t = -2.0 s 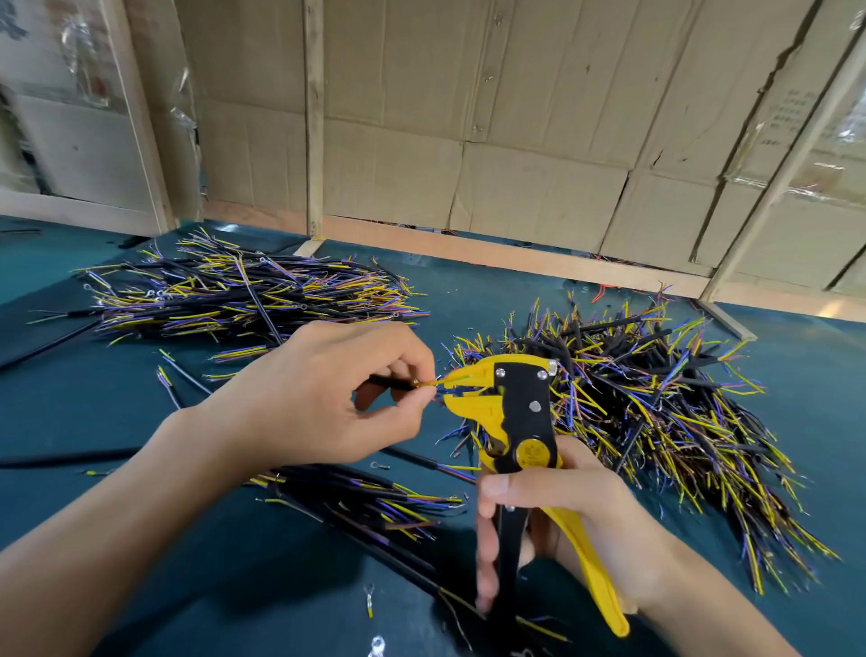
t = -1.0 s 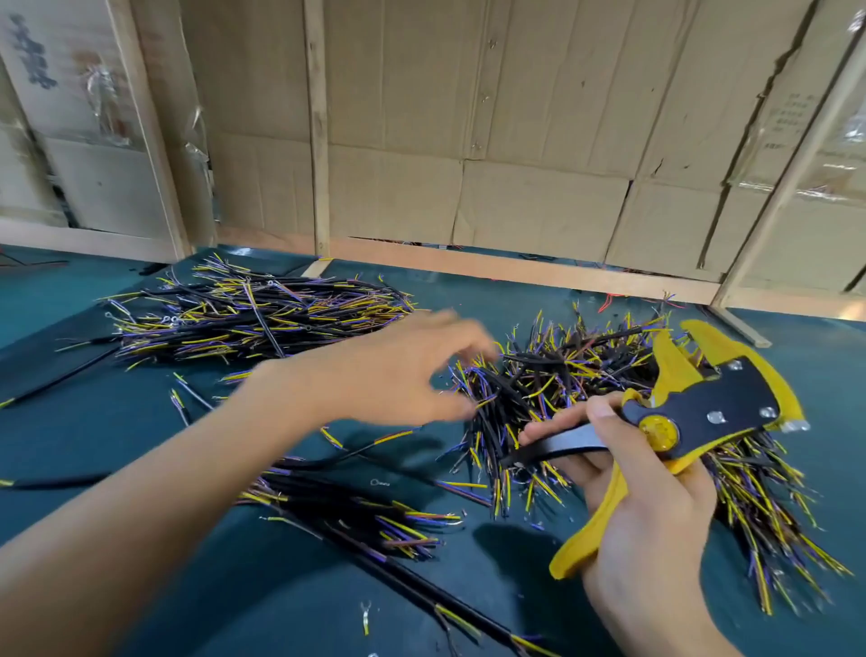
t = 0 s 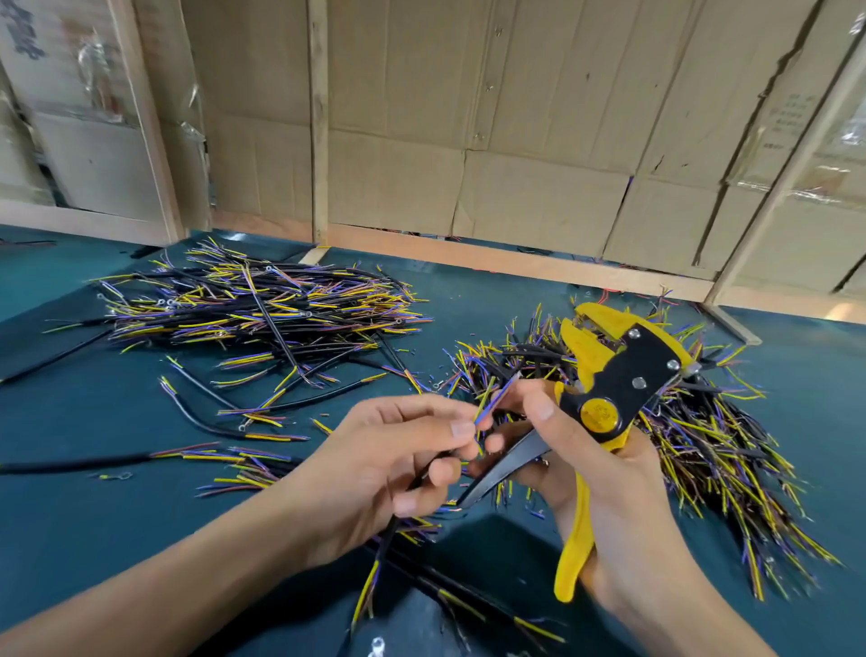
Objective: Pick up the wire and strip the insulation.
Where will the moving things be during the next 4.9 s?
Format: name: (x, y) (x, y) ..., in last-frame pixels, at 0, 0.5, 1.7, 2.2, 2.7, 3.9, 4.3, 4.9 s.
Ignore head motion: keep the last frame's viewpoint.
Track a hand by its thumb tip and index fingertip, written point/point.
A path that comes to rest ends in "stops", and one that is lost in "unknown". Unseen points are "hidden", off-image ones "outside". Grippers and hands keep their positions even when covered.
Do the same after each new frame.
yellow and black wire stripper: (598, 415) (592, 419) (556, 460) (541, 456) (535, 467) (548, 465) (564, 440) (642, 414)
short black three-core cable: (413, 488) (396, 471) (375, 442) (376, 442) (375, 439) (379, 414) (389, 353) hidden
left hand: (476, 445)/(488, 436) (468, 421)/(459, 421) (426, 359)/(430, 357) (423, 362)/(425, 356) (420, 363)/(427, 360) (407, 370)/(425, 362) (444, 342)/(445, 320) (392, 479)/(403, 465)
right hand: (524, 409)/(503, 401) (489, 438)/(504, 406) (475, 483)/(490, 507) (474, 465)/(467, 483) (465, 476)/(464, 500) (478, 489)/(487, 515) (531, 426)/(505, 449) (578, 382)/(568, 404)

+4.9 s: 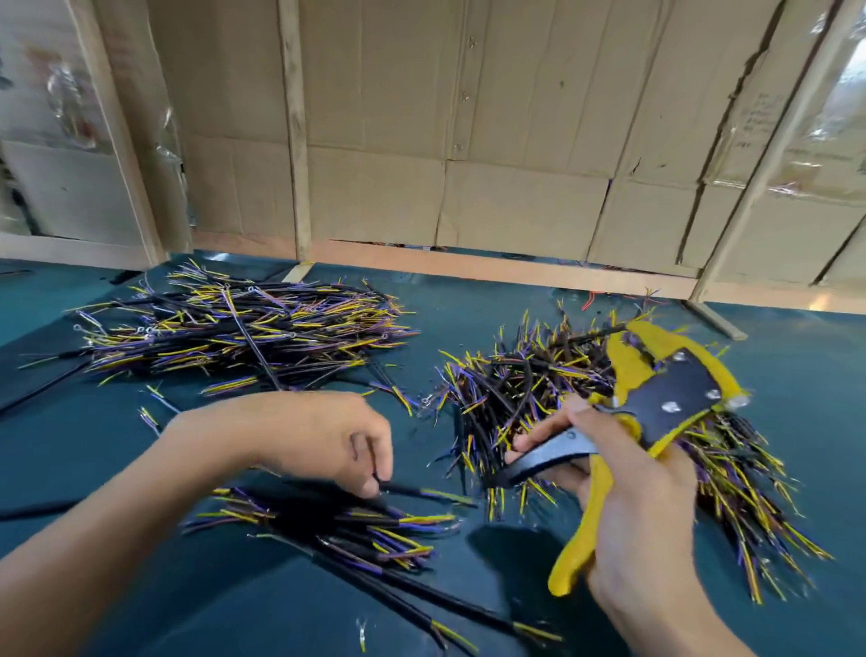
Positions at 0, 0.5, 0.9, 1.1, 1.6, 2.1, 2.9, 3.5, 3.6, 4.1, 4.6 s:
yellow and black wire stripper: (626, 425) (601, 422) (597, 431) (582, 438) (575, 449) (539, 471) (541, 470) (544, 476) (542, 477) (536, 481) (586, 398)
short black three-core cable: (383, 485) (375, 405) (389, 473) (405, 465) (376, 445) (359, 435) (357, 419) (376, 419) (373, 419) (377, 421) hidden
left hand: (381, 501)/(392, 486) (384, 402)/(420, 382) (453, 459)/(466, 448) (462, 435)/(460, 448) (434, 386)/(445, 387) (413, 363)/(428, 362) (423, 371)/(432, 368) (416, 387)/(433, 376) (414, 389)/(434, 379) (413, 389)/(436, 373) (511, 323)/(503, 286)
right hand: (562, 394)/(553, 419) (539, 407)/(541, 428) (511, 438)/(537, 426) (499, 447)/(515, 427) (502, 438)/(502, 445) (468, 469)/(475, 492) (479, 483)/(483, 490) (466, 493)/(472, 503) (465, 496)/(471, 503) (489, 502)/(472, 511) (591, 360)/(533, 347)

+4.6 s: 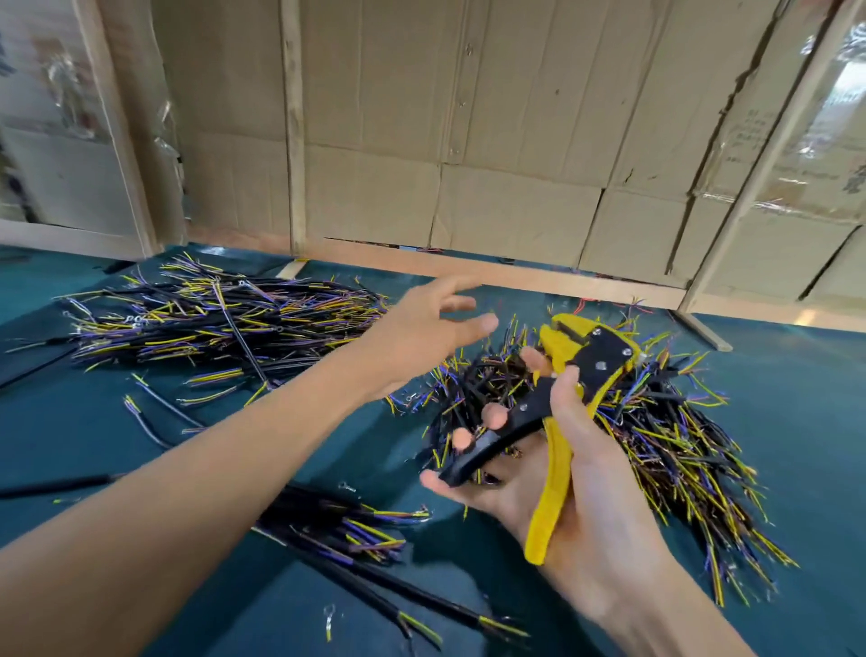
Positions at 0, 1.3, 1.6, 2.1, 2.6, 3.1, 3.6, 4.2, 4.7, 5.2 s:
yellow and black wire stripper: (558, 400) (564, 361) (547, 368) (549, 369) (543, 369) (494, 386) (479, 405) (481, 409) (465, 413) (469, 411)
short black three-core cable: hidden (342, 407) (366, 412) (366, 426) (371, 429) (350, 394) (324, 377) (334, 385) (330, 364) (340, 372)
left hand: (492, 324)/(487, 288) (399, 382)/(413, 383) (415, 396)/(428, 402) (411, 372)/(422, 382) (424, 386)/(427, 398) (394, 340)/(395, 349) (377, 334)/(380, 343) (387, 342)/(389, 360) (356, 337)/(357, 335) (369, 351)/(374, 345)
right hand: (562, 362)/(509, 348) (499, 374)/(495, 374) (471, 394)/(475, 379) (462, 406)/(473, 376) (459, 397)/(472, 376) (437, 432)/(426, 414) (431, 464)/(413, 438) (434, 466)/(437, 468) (421, 463)/(394, 458) (428, 469)/(404, 458)

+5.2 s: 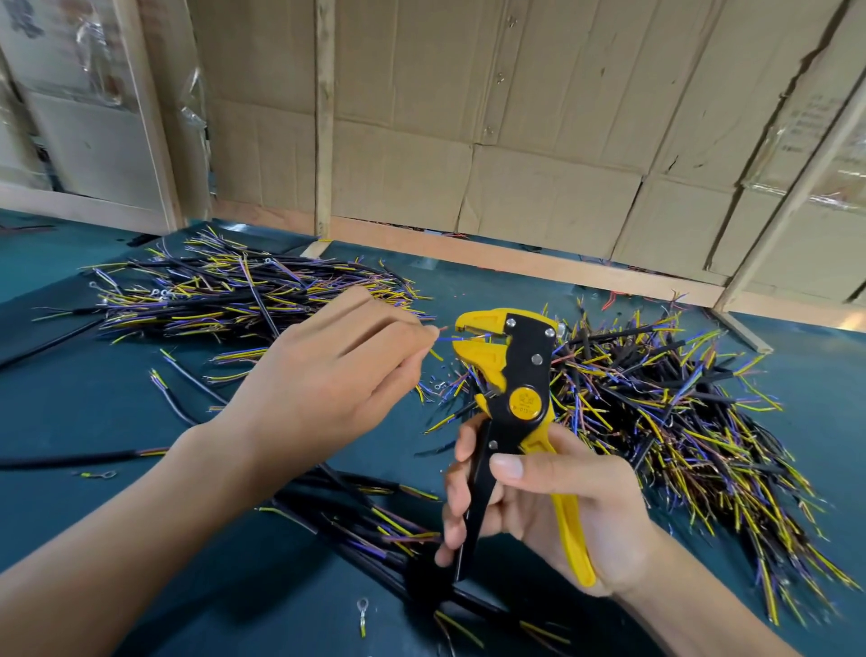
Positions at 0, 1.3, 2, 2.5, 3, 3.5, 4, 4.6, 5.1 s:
yellow and black wire stripper: (524, 404) (581, 378) (613, 373) (638, 369) (570, 394) (576, 386) (589, 377) (593, 375) (546, 404)
short black three-core cable: (379, 355) (461, 403) (515, 383) hidden hidden hidden hidden hidden hidden
short black three-core cable: hidden hidden (381, 447) (419, 356) (463, 378) (423, 332) (443, 332) (437, 324) (357, 261)
left hand: (412, 334)/(416, 328) (456, 394)/(493, 347) (431, 443)/(431, 420) (413, 297)/(422, 274) (445, 338)/(438, 327) (445, 334)/(438, 324) (469, 380)/(480, 362) (467, 389)/(483, 367) (416, 303)/(424, 290)
right hand: (480, 464)/(448, 450) (490, 416)/(494, 401) unknown

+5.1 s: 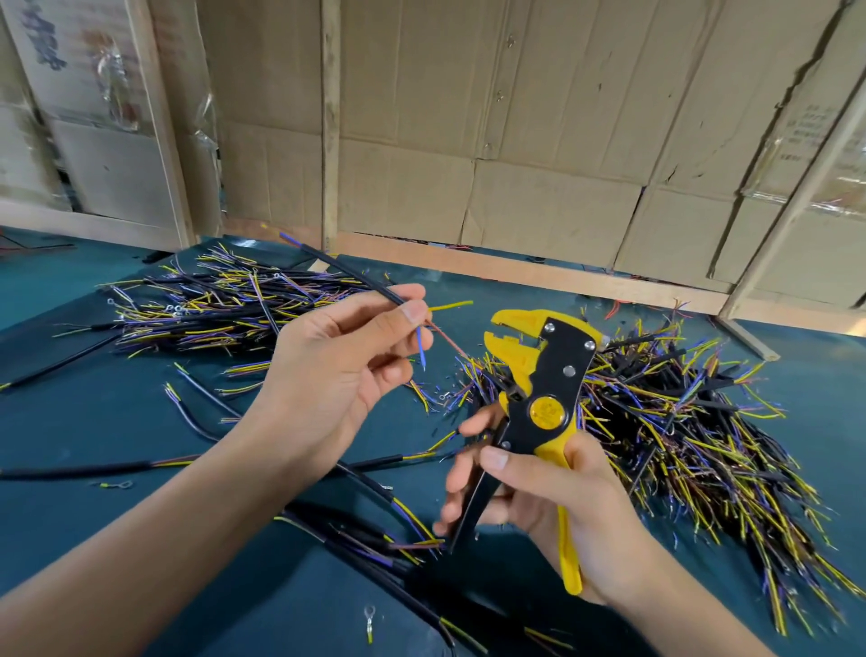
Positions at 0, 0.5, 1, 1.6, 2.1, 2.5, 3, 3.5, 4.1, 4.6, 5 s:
yellow and black wire stripper: (545, 413) (531, 427) (538, 424) (536, 425) (536, 428) (571, 414) (588, 389) (721, 377) (618, 386) (576, 398) (557, 403)
short black three-core cable: (363, 278) (355, 296) (355, 317) (328, 322) (335, 357) (345, 350) (401, 383) (502, 404) (502, 404) hidden hidden
short black three-core cable: (368, 463) (368, 463) (368, 463) (368, 463) (368, 463) (368, 463) (370, 455) (371, 451) (412, 385) (409, 350) (410, 364)
left hand: (418, 317)/(427, 305) (423, 321)/(425, 315) (428, 326)/(425, 314) (409, 311)/(400, 305) (430, 331)/(415, 332) (443, 335)/(424, 334) (487, 413)/(457, 419) (412, 442)/(405, 440) (416, 334)/(432, 305) (377, 305)/(375, 278) (374, 314)/(370, 294)
right hand: (476, 454)/(459, 432) (469, 468)/(451, 444) (474, 468)/(460, 444) (474, 460)/(463, 453) (476, 466)/(462, 456) (506, 468)/(521, 491) (512, 401)/(495, 410) (635, 359)/(652, 361) (544, 402)/(550, 368) (501, 439)/(492, 398) (481, 447)/(485, 414)

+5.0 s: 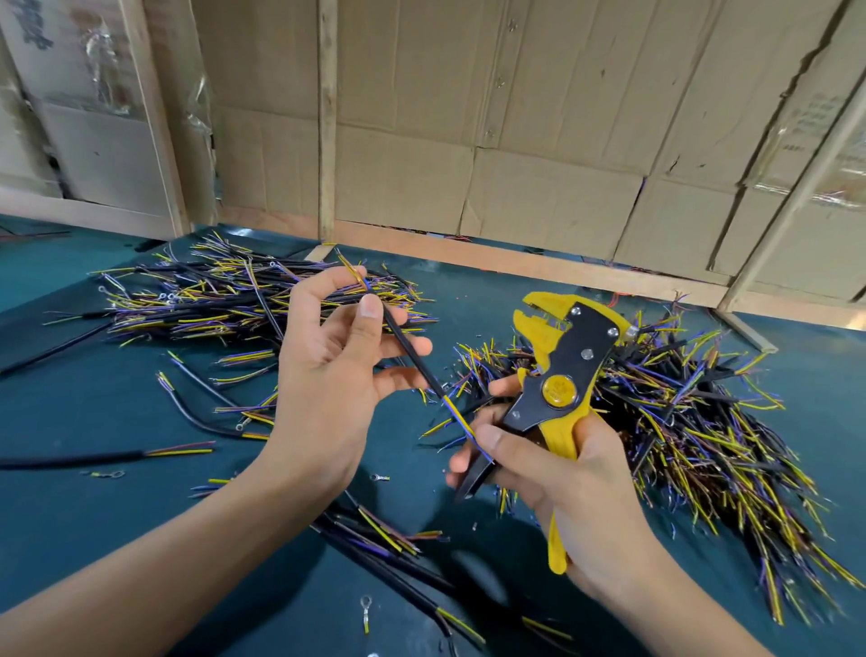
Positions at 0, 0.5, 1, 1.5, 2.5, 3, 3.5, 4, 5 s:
yellow and black wire stripper: (558, 392) (566, 392) (585, 378) (548, 401) (531, 421) (542, 422) (547, 403) (537, 421) (531, 425)
short black three-core cable: (409, 350) (422, 330) (441, 327) (390, 274) (350, 283) (334, 277) (328, 286) (332, 327) (315, 339)
left hand: (371, 300)/(368, 280) (490, 406)/(489, 371) (470, 410)/(462, 413) (442, 322)/(445, 333) (442, 324)/(418, 341) (450, 320)/(427, 325) (439, 312)/(422, 324) (429, 313)/(429, 311) (431, 325)/(392, 342)
right hand: (480, 436)/(485, 402) (483, 412)/(493, 396) (513, 398)/(524, 379) (493, 435)/(473, 412) (480, 458)/(459, 427) (477, 450)/(480, 466) (485, 447)/(483, 455) (476, 453)/(467, 442) (474, 461)/(459, 447)

